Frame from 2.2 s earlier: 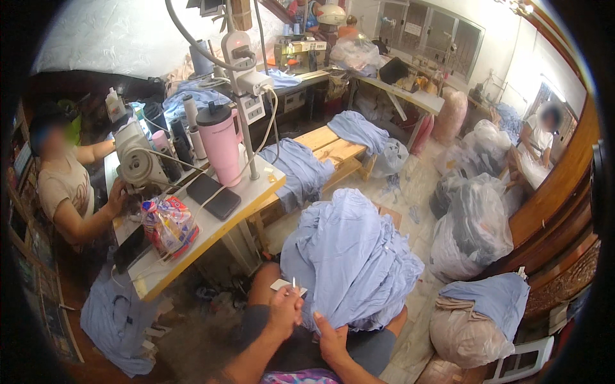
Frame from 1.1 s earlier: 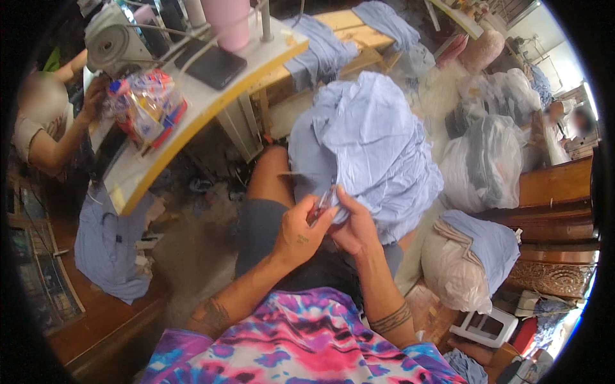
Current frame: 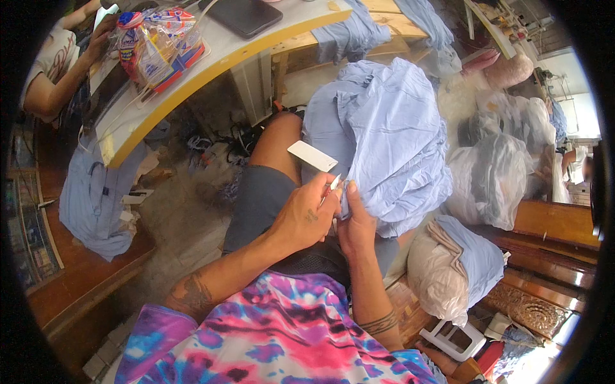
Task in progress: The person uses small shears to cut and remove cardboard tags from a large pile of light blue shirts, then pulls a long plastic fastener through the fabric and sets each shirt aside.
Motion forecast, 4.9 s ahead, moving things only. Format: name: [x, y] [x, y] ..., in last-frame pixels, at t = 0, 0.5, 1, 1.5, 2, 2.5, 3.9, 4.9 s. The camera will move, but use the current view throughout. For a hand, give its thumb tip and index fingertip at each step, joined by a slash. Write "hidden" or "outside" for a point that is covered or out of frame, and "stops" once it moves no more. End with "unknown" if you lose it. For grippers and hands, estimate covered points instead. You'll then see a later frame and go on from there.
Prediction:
small red thread snips: [331, 187] [332, 180] [337, 172] [332, 146] [327, 143] [354, 152] [402, 98] [329, 196]
light blue shirt with tags: [386, 152] [387, 152] [388, 152] [385, 151] [384, 149] [406, 143] [418, 159] [381, 148]
left hand: [339, 193]/[336, 191] [339, 188]/[334, 179] [341, 176]/[339, 169] [334, 152]/[333, 151] [335, 143]/[332, 146] [370, 158]/[359, 158] [403, 107]/[400, 96] [333, 205]/[332, 210]
right hand: [354, 186]/[344, 183] [348, 183]/[344, 182] [351, 183]/[354, 176] [352, 189]/[350, 191] [360, 209]/[368, 206] [374, 168]/[345, 158] [406, 185]/[395, 190] [351, 181]/[339, 185]

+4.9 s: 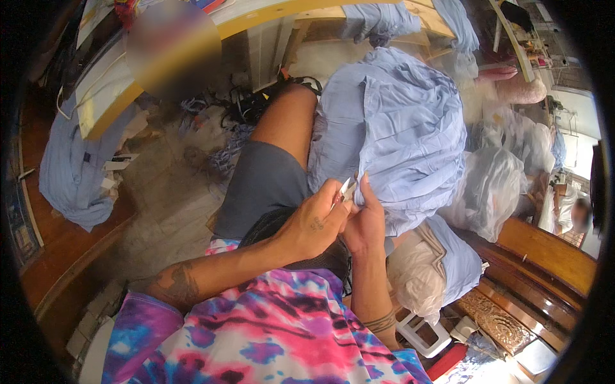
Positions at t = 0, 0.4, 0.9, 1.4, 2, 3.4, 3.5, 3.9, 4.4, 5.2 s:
small red thread snips: [342, 192] [340, 185] [342, 173] [331, 138] [384, 190] [327, 184] [327, 185] [327, 181] [328, 178] [331, 164]
light blue shirt with tags: [404, 149] [404, 148] [401, 149] [394, 153] [429, 152] [400, 148] [400, 147] [398, 146] stops
left hand: [346, 203]/[343, 207] [346, 194]/[344, 194] [346, 178]/[344, 171] [340, 143]/[342, 146] [383, 202]/[387, 177] [331, 195]/[333, 187] [332, 195]/[335, 192] [333, 189]/[337, 194] [333, 187]/[336, 190] [336, 167]/[340, 162]
right hand: [366, 177]/[351, 178] [364, 176]/[349, 178] [362, 180]/[361, 171] [368, 195]/[362, 193] [404, 178]/[389, 169] [358, 163]/[345, 170] [357, 163]/[344, 171] [354, 166]/[343, 173] [353, 165]/[338, 171] [344, 171]/[343, 167]

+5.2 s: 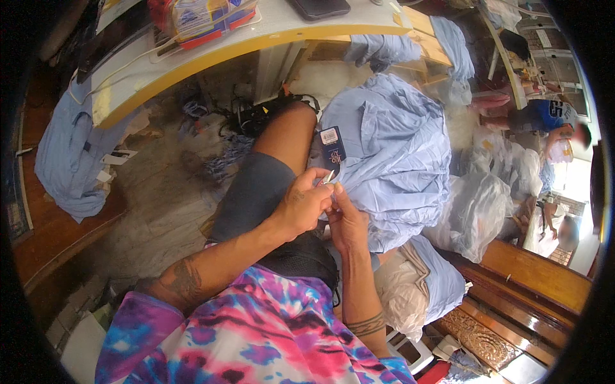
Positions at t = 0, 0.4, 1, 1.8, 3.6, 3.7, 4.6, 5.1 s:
small red thread snips: [326, 180] [324, 173] [337, 171] [335, 183] [335, 172] [336, 171] [333, 170] [339, 156]
light blue shirt with tags: [386, 165] [389, 168] [406, 167] [392, 164] [395, 165] stops
left hand: [331, 183]/[333, 179] [333, 179]/[334, 177] [335, 178]/[342, 162] [337, 191]/[338, 176] [343, 179]/[345, 159] [343, 178]/[346, 158] [339, 177]/[342, 166] [349, 165]/[351, 165]
right hand: [337, 188]/[336, 184] [344, 193]/[340, 186] [351, 169]/[338, 162] [360, 171]/[342, 171] [361, 168]/[342, 164] [361, 168]/[341, 165] [348, 177]/[331, 183] [353, 178]/[336, 185]

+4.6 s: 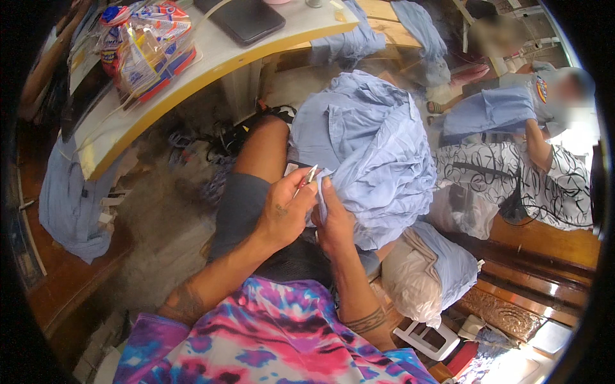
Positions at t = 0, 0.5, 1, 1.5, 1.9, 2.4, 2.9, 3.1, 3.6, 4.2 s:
small red thread snips: [307, 180] [307, 167] [314, 172] [312, 187] [314, 185] [314, 182] [309, 172] [308, 164] [327, 160] [383, 87]
light blue shirt with tags: [370, 163] [373, 162] [373, 163] [371, 164] [369, 163] [370, 163] [368, 161] [368, 160] [379, 164] [410, 172]
left hand: [312, 185]/[316, 174] [318, 173]/[323, 172] [320, 179]/[328, 171] [317, 194]/[319, 178] [316, 193]/[317, 177] [315, 194]/[312, 177] [312, 179]/[310, 162] [311, 168]/[311, 158] [349, 171]/[342, 167] [393, 96]/[387, 98]
right hand: [325, 183]/[312, 191] [330, 183]/[315, 192] [344, 173]/[325, 177] [344, 169]/[329, 190] [339, 171]/[320, 179] [337, 171]/[315, 175] [332, 168]/[310, 171] [325, 170]/[311, 173] [370, 172]/[343, 175] [429, 219]/[421, 204]

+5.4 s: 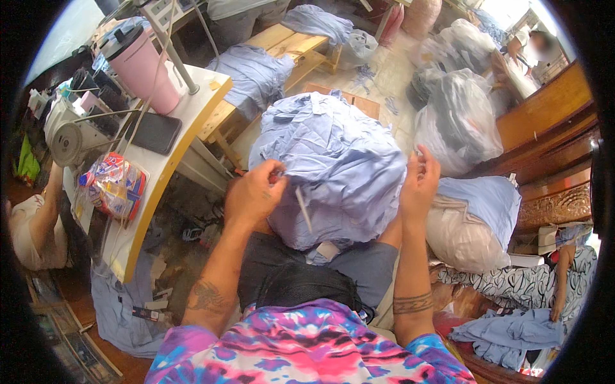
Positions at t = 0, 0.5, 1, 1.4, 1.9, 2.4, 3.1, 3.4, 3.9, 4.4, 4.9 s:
small red thread snips: [276, 176] [316, 207] [311, 202] [313, 211] [309, 207] [310, 209] [304, 221] [301, 240] [304, 232] [310, 215] [311, 214]
light blue shirt with tags: [332, 158] [332, 161] [335, 166] [335, 169] [333, 167] [332, 169] [329, 170] [330, 179] [329, 175] [330, 174] [329, 170]
left hand: [283, 181]/[277, 172] [329, 207]/[330, 199] [335, 208]/[337, 208] [340, 211]/[342, 214] [329, 205]/[334, 210] [332, 211]/[334, 217] [331, 225]/[332, 226] [331, 242]/[335, 243] [332, 234]/[341, 240] [327, 220]/[329, 235] [327, 221]/[327, 234]
right hand: [408, 157]/[410, 156] [338, 210]/[344, 200] [346, 217]/[349, 204] [354, 222]/[353, 208] [347, 216]/[343, 212] [351, 218]/[343, 219] [347, 219]/[337, 226] [351, 236]/[342, 245] [341, 243]/[346, 241] [355, 222]/[348, 231] [342, 228]/[339, 233]

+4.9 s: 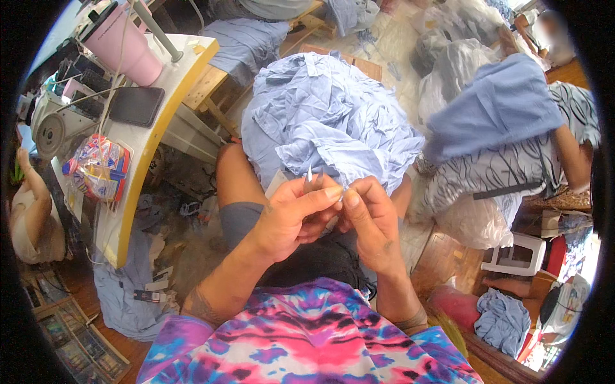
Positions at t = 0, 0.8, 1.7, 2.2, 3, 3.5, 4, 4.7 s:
small red thread snips: [313, 180] [299, 174] [272, 179] [258, 166] [276, 166] [276, 165] [261, 167] [274, 180]
light blue shirt with tags: [333, 132] [324, 131] [306, 132] [299, 127] [290, 126] [288, 127] [289, 130] [294, 134]
left hand: [331, 189]/[331, 204] [321, 189]/[315, 201] [299, 177]/[299, 173] [273, 162]/[279, 164] [267, 171]/[293, 172] [262, 170]/[286, 175] [274, 166]/[277, 164] [260, 178]/[283, 182]
right hand: [348, 198]/[345, 203] [355, 184]/[350, 197] [312, 163]/[307, 175] [295, 153]/[294, 160] [295, 151]/[292, 158] [289, 157]/[288, 163] [294, 157]/[290, 166] [301, 157]/[295, 160]

